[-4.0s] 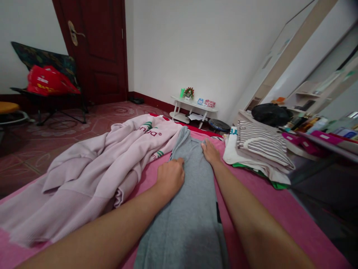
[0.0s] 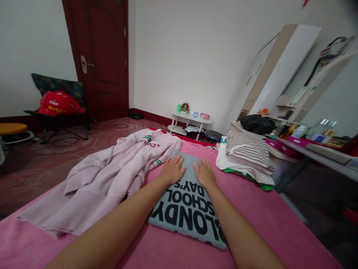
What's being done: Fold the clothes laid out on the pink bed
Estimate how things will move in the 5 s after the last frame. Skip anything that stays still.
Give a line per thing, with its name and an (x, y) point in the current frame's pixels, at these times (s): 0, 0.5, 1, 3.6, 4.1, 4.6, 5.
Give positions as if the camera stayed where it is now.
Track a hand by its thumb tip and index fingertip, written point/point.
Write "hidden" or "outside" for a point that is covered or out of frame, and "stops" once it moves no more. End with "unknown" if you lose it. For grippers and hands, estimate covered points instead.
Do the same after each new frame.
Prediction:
grey T-shirt with black lettering: (188, 198) (193, 179) (189, 163) hidden (271, 165) (255, 149) (251, 150)
left hand: (187, 167)/(184, 158) (191, 144)/(178, 126) (178, 169)/(180, 170) outside (206, 208)/(211, 207) (204, 205)/(211, 205) (203, 205)/(211, 206)
right hand: (195, 164)/(200, 160) (214, 144)/(220, 136) unknown

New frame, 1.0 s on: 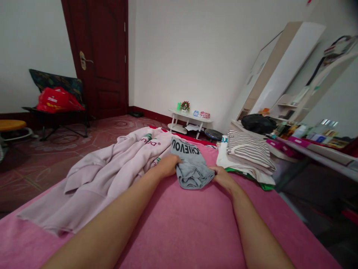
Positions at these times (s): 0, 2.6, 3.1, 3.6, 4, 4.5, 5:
grey T-shirt with black lettering: (190, 163) hidden (273, 166) (256, 150) stops
left hand: (179, 169)/(181, 170) outside (207, 209)/(212, 208) (205, 205)/(212, 205) stops

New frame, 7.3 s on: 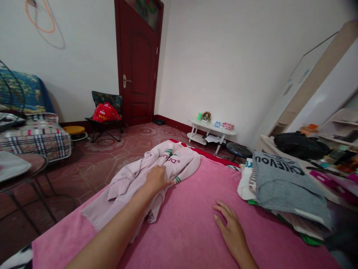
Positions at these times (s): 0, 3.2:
pale pink sweatshirt: (143, 182) (196, 219)
left hand: (173, 181)/(165, 170) (206, 189)/(202, 186)
right hand: (217, 215)/(213, 208) (268, 208)/(270, 203)

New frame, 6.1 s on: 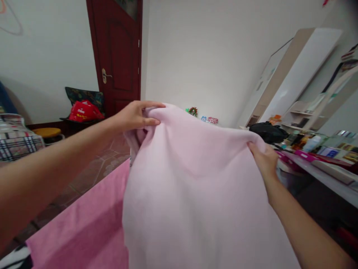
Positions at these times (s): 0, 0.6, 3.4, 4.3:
pale pink sweatshirt: (201, 194) (185, 195) (193, 198) (188, 200)
left hand: (152, 118)/(156, 113) (139, 198)/(143, 178) (187, 182)/(184, 172) (187, 181)/(184, 170)
right hand: (246, 144)/(256, 145) (237, 246)/(234, 223) (218, 172)/(218, 167) (191, 171)/(194, 165)

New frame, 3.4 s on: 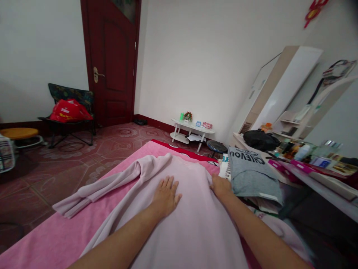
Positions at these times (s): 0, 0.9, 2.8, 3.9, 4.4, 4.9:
pale pink sweatshirt: (187, 213) (182, 216) (169, 226) (169, 226) (186, 229) (196, 223)
left hand: (181, 194)/(178, 181) (181, 192)/(178, 180) (98, 129)/(102, 129) outside/(92, 260) outside/(134, 254) outside
right hand: (215, 181)/(215, 175) (186, 180)/(189, 173) (188, 187)/(193, 179) (189, 179)/(194, 171) (219, 150)/(222, 149) (211, 174)/(210, 170)

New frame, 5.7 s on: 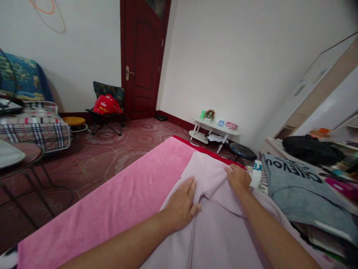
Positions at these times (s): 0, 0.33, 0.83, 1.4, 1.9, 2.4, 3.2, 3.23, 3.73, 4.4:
pale pink sweatshirt: (215, 220) (217, 221) (206, 232) (215, 254) (215, 245) (215, 254) (222, 249) (222, 249) (214, 242) (214, 243)
left hand: (200, 208)/(196, 184) (205, 214)/(201, 192) (202, 210)/(204, 198) (194, 210)/(205, 199) (193, 210)/(204, 196) (194, 194)/(196, 181) (191, 192)/(191, 176) (192, 192)/(191, 176) (194, 195)/(197, 181) (208, 194)/(201, 178)
right hand: (225, 168)/(228, 169) (220, 173)/(221, 170) (194, 172)/(196, 164) (230, 218)/(226, 203) (274, 233)/(278, 227) (276, 235)/(269, 206) outside outside (222, 227)/(209, 204) (226, 228)/(214, 214)

